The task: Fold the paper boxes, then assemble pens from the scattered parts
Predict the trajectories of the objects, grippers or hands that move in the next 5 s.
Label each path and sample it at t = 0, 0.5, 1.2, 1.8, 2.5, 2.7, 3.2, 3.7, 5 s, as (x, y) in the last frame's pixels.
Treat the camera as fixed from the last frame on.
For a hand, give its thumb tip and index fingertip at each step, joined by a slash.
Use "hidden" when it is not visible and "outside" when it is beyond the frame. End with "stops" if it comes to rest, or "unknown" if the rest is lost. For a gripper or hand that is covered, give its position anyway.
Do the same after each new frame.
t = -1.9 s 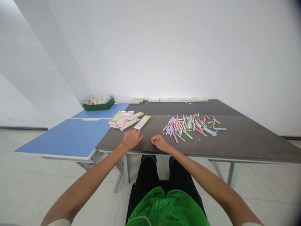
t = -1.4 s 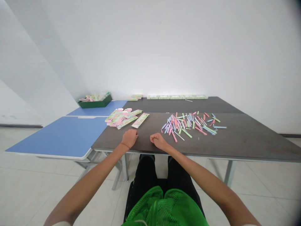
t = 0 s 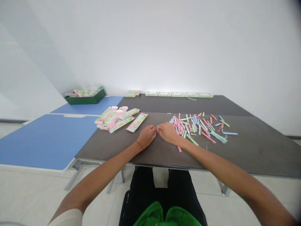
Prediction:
pink and green paper box: (137, 122) (136, 123) (137, 113) (141, 120) (136, 126) (138, 126) (137, 126) (136, 126) (140, 124)
left hand: (155, 132)/(156, 132) (143, 139)/(145, 137) (142, 135)/(136, 121) (141, 137)/(135, 134) (140, 140)/(141, 145) (143, 143)/(140, 143) (135, 137)/(133, 139) (134, 137)/(135, 135) (131, 143)/(135, 140)
right hand: (160, 129)/(159, 133) (142, 120)/(137, 120) (139, 124)/(136, 120) (144, 122)/(141, 116) (134, 122)/(138, 122) (135, 122)/(140, 119) (135, 120)/(139, 118) (139, 119)/(144, 112) (149, 110)/(142, 113)

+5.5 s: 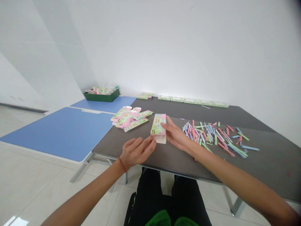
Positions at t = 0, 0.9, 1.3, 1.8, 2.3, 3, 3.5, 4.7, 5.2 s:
left hand: (152, 145)/(155, 143) (149, 143)/(154, 141) (149, 142)/(156, 140) (151, 140)/(153, 138) (151, 142)/(154, 142) (148, 142)/(156, 141) (152, 142)/(155, 142) (153, 140)/(154, 135) (155, 144)/(159, 138)
right hand: (160, 123)/(159, 116) (159, 141)/(159, 117) (159, 142)/(157, 120) (161, 149)/(160, 118) (160, 148)/(160, 118) (161, 147)/(158, 119) (160, 147)/(158, 119) (158, 145)/(158, 121) (158, 148)/(156, 126)

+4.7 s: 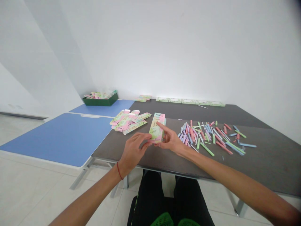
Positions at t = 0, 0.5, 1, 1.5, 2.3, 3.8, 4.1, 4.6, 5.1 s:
pink and green paper box: (158, 127) (157, 131) (156, 131) (155, 131) (155, 129) (148, 127) stops
left hand: (152, 142)/(152, 137) (154, 145)/(157, 139) (155, 148)/(156, 140) (155, 147)/(159, 141) (155, 148)/(159, 140) (147, 124)/(145, 125) (146, 125)/(144, 126) (146, 125)/(143, 126) (149, 126)/(143, 127)
right hand: (157, 147)/(156, 122) (157, 149)/(154, 128) (158, 151)/(153, 130) (156, 153)/(152, 133) (157, 155)/(153, 132) (158, 144)/(154, 140) (162, 139)/(155, 141) (159, 138)/(156, 138) (158, 141)/(158, 138)

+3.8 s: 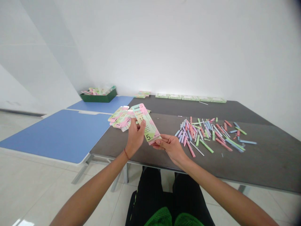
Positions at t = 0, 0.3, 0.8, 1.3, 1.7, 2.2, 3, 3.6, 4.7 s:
pink and green paper box: (146, 124) (146, 124) (145, 124) (145, 125) (147, 128) (147, 128) (154, 150) (164, 155) (158, 153)
left hand: (144, 121)/(142, 122) (144, 122)/(142, 123) (144, 122)/(141, 123) (147, 122)/(141, 124) (144, 125)/(140, 127) (147, 126)/(142, 128) (156, 152)/(154, 145) (156, 154)/(158, 150) (152, 151)/(151, 150)
right hand: (156, 141)/(152, 137) (160, 136)/(153, 138) (157, 136)/(154, 135) (156, 138)/(156, 135) (156, 143)/(157, 137) (154, 143)/(157, 137) (161, 150)/(159, 139) (161, 154)/(158, 139) (167, 154)/(164, 134)

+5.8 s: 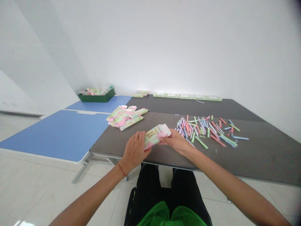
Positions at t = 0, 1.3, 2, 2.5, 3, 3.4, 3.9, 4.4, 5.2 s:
pink and green paper box: (156, 136) (143, 134) (143, 135) (146, 135) (149, 134) (149, 132) (148, 131) (149, 132) (145, 127)
left hand: (148, 145)/(146, 136) (140, 140)/(139, 147) (144, 144)/(141, 147) (146, 147)/(143, 146) (148, 145)/(146, 145) (147, 148)/(147, 134) (149, 148)/(148, 131) (151, 147)/(149, 135) (128, 134)/(133, 129)
right hand: (159, 139)/(157, 133) (151, 128)/(154, 127) (148, 136)/(148, 137) (150, 137)/(150, 137) (151, 137)/(151, 136) (151, 134)/(151, 135) (151, 132)/(152, 134) (150, 133)/(151, 135) (146, 120)/(147, 120)

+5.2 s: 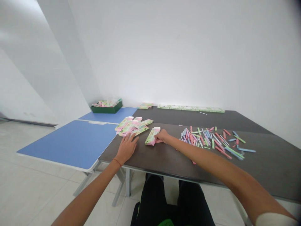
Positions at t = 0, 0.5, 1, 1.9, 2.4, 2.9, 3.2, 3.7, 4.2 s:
pink and green paper box: (144, 124) (144, 124) (140, 122) (146, 111) (152, 123) (165, 134) (168, 141) (170, 144) (172, 155)
left hand: (136, 144)/(139, 138) (135, 138)/(139, 135) (137, 149)/(140, 145) (138, 149)/(140, 144) (138, 149)/(140, 144) (139, 149)/(143, 143) (160, 163)/(152, 142) (154, 159)/(158, 147) (167, 179)/(177, 173)
right hand: (152, 130)/(153, 130) (154, 132)/(156, 131) (145, 125)/(142, 123) (153, 111)/(150, 109) (163, 119)/(164, 117) (173, 131)/(173, 126) (178, 137)/(176, 132) (175, 139)/(175, 136) (177, 136)/(166, 142)

